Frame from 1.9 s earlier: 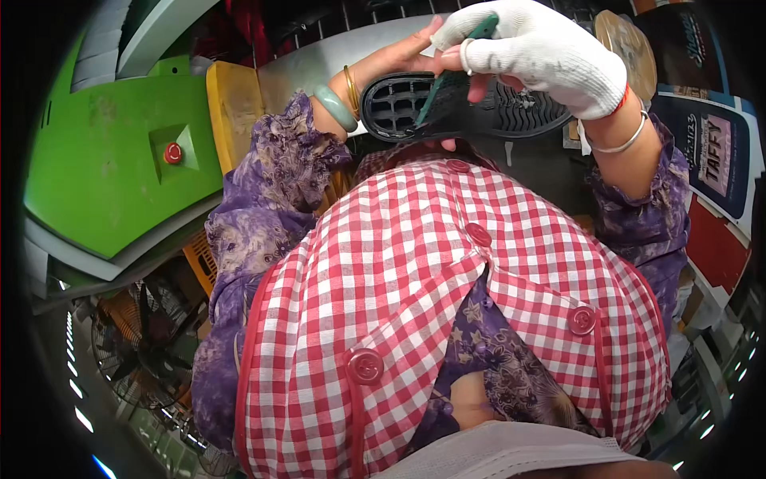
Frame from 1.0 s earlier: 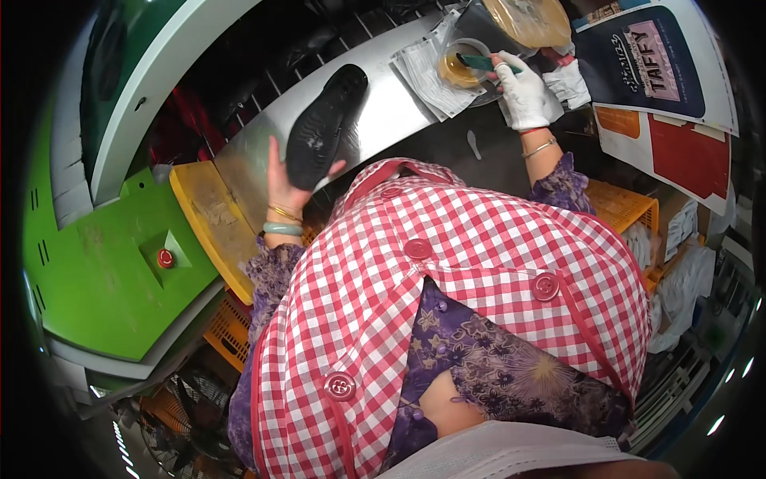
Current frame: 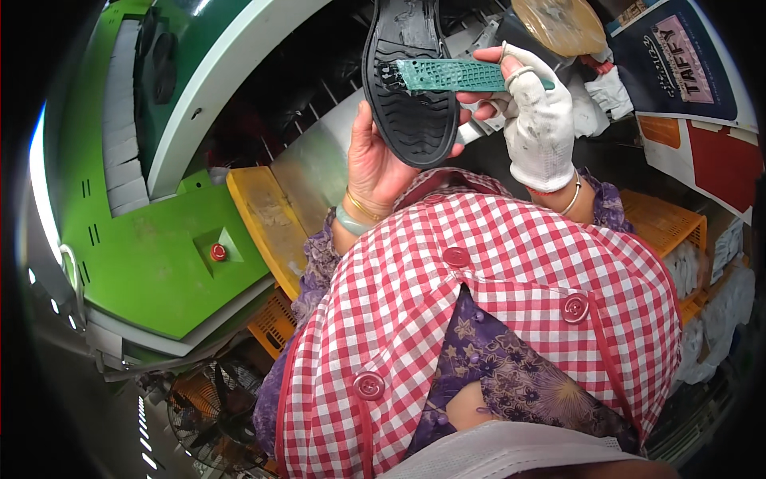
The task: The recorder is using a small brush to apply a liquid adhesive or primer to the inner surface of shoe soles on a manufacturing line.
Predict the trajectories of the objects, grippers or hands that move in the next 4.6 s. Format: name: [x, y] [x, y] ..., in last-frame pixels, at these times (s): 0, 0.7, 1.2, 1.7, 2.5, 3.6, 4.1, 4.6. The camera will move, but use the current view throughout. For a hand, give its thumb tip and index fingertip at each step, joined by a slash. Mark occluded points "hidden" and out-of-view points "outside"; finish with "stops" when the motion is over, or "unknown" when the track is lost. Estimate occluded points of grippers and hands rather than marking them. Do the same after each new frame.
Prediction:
green brush: [461, 75] [467, 52] [484, 24] [445, 109] [419, 162] [378, 169] [404, 159] [455, 122]
black shoe sole: [407, 66] [415, 81] [431, 91] [409, 82] [408, 100] [395, 167] [410, 164] [399, 152]
left hand: [356, 100]/[413, 76] [372, 144]/[435, 114] [388, 164]/[442, 133] [354, 128]/[424, 105] [341, 121]/[404, 107] [345, 141]/[383, 148] [339, 134]/[377, 143] [333, 134]/[378, 141]
right hand: [516, 58]/[481, 55] [519, 46]/[491, 36] [538, 21]/[510, 11] [488, 89]/[465, 85] [446, 141]/[429, 141] [376, 146]/[372, 148] [400, 142]/[400, 144] [461, 88]/[453, 94]

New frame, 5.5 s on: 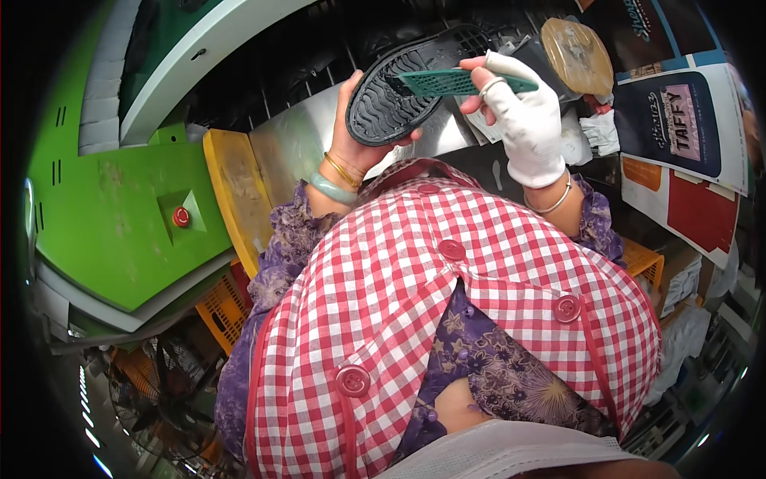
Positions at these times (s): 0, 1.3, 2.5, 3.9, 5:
green brush: [455, 83] [464, 101] [533, 32] [535, 103] [520, 116]
black shoe sole: [419, 84] [437, 65] [426, 69] outside hidden
black shoe sole: outside outside outside outside [404, 117]
left hand: [357, 71]/[412, 74] [381, 65]/[438, 75] [358, 91]/[426, 86] outside [384, 118]/[406, 102]
right hand: [480, 78]/[470, 63] [491, 104]/[485, 91] [579, 44]/[557, 31] [558, 105]/[555, 99] [542, 112]/[532, 110]

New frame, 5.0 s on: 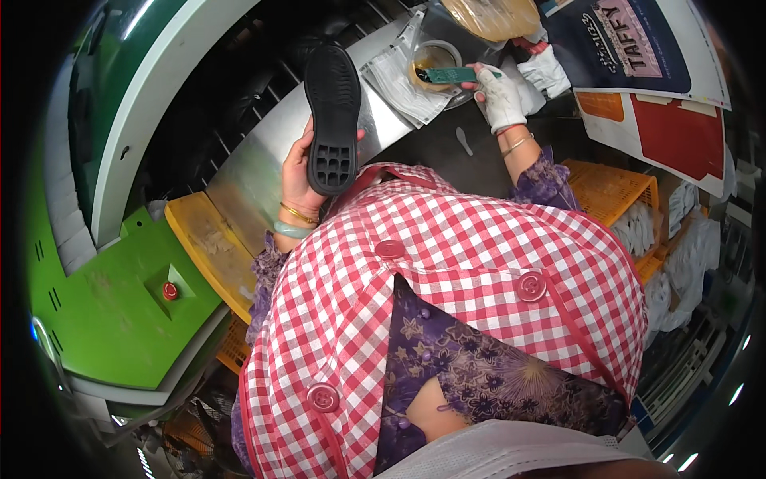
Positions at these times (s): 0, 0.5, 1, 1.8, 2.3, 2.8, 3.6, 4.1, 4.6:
green brush: [455, 75] [372, 67] [367, 99] [360, 130] [326, 140] [344, 136] [380, 78] [365, 111] [416, 39]
black shoe sole: [333, 120] [338, 96] [332, 76] [357, 95] [351, 142] [356, 149] [345, 77] [350, 80] [341, 90]
left hand: [310, 131]/[328, 105] [267, 120]/[333, 85] [263, 96]/[320, 60] [285, 84]/[361, 72] [299, 87]/[362, 93] [286, 86]/[362, 112] [278, 84]/[347, 65] [285, 79]/[348, 67] [307, 90]/[347, 78]
right hand: [476, 65]/[466, 66] [412, 43]/[390, 42] [397, 75]/[379, 76] [376, 93]/[363, 101] [317, 111]/[313, 113] [343, 102]/[340, 110] [413, 53]/[395, 57] [382, 75]/[368, 85] [458, 9]/[432, 16]

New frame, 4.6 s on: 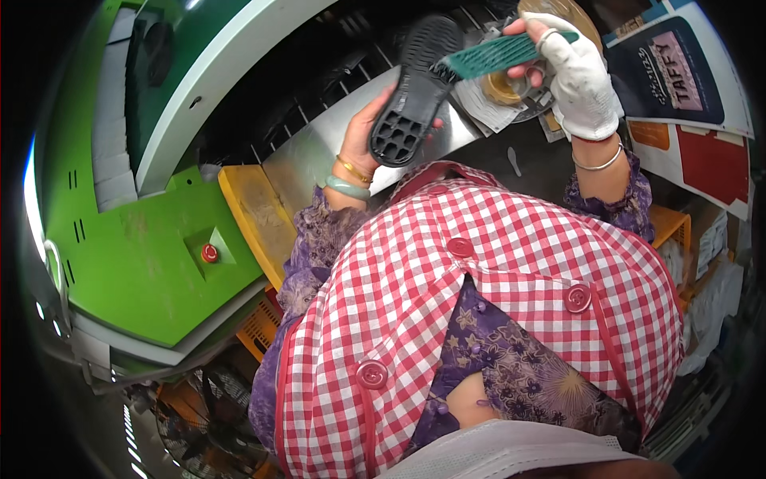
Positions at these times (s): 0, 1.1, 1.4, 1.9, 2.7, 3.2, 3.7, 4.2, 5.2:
green brush: [497, 54] [491, 89] [458, 86] [463, 71] [494, 20] [457, 80] [444, 113] [429, 138] [408, 143]
black shoe sole: [416, 91] [411, 93] [412, 77] [420, 77] [423, 85] [416, 75] [411, 73] [420, 85] [411, 140]
left hand: [383, 86]/[420, 82] [370, 108]/[418, 97] [362, 98]/[417, 76] [377, 103]/[431, 80] [396, 140]/[443, 115] [373, 110]/[430, 91] [354, 89]/[417, 77] [357, 90]/[413, 82] [373, 107]/[412, 112]
right hand: [536, 32]/[511, 36] [531, 77]/[511, 78] [507, 69]/[480, 69] [506, 62]/[483, 56] [540, 21]/[520, 10] [501, 63]/[479, 58] [477, 91]/[459, 91] [455, 111]/[437, 115] [408, 106]/[402, 119]

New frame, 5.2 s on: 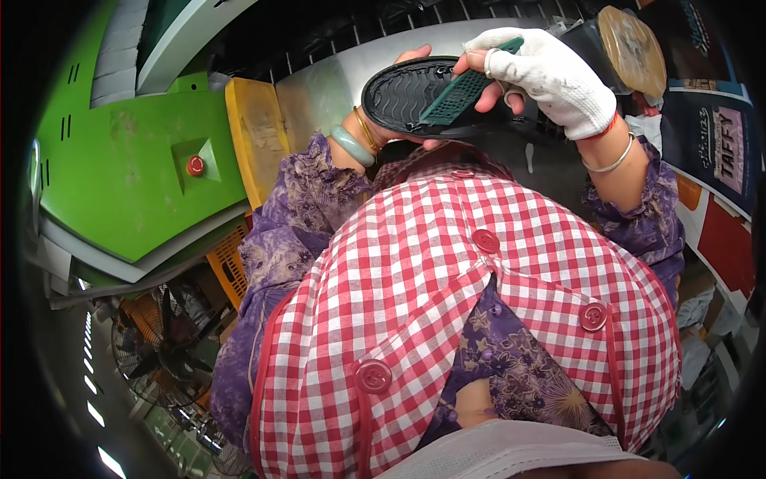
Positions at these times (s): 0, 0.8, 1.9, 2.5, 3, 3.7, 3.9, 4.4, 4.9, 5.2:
green brush: [461, 93] [533, 96] [533, 63] [491, 71] [668, 59] [614, 82] [598, 88] [576, 83] [571, 81] [562, 80]
black shoe sole: [449, 98] [461, 107] [476, 57] [482, 41] outside hidden hidden hidden hidden hidden
black shoe sole: hidden hidden hidden hidden hidden outside outside [446, 48] [448, 69] [443, 71]
left hand: [422, 50]/[463, 68] [416, 42]/[447, 74] [430, 22]/[483, 42] [432, 8]/[486, 26] outside outside unknown
right hand: [476, 55]/[461, 67] [549, 66]/[535, 76] [555, 58]/[545, 48] [518, 74]/[509, 60] [695, 100]/[689, 81] [646, 108]/[635, 94] [620, 96]/[617, 87] [587, 83]/[588, 80] [588, 82]/[585, 76] [582, 83]/[579, 78]

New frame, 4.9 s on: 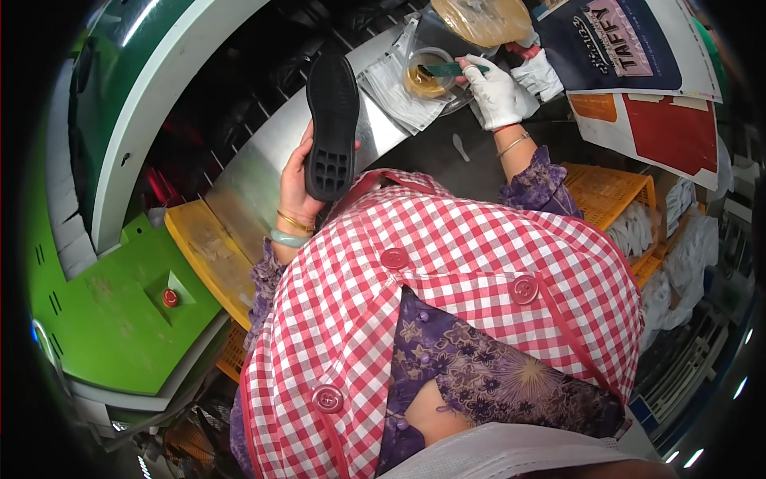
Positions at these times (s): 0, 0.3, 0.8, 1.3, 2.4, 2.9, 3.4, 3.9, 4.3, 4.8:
green brush: [446, 71] [438, 74] [378, 85] [366, 90] [366, 130] [338, 136] [376, 122] [462, 65] [452, 76] [411, 83]
black shoe sole: [332, 125] [329, 128] [322, 107] [329, 91] [362, 103] [356, 139] [366, 142] [272, 112] [324, 149] [330, 103]
left hand: [310, 142]/[325, 114] [302, 138]/[323, 116] [262, 133]/[314, 101] [259, 120]/[327, 83] [295, 83]/[373, 77] [314, 79]/[372, 87] [307, 80]/[374, 106] [263, 146]/[277, 120] [286, 168]/[323, 161] [288, 122]/[334, 103]
right hand: [461, 63]/[458, 57] [457, 66]/[453, 62] [423, 55]/[402, 61] [400, 64]/[381, 66] [380, 92]/[367, 100] [328, 104]/[327, 104] [384, 91]/[380, 99] [484, 55]/[475, 53] [467, 71]/[464, 65] [460, 61]/[438, 65]

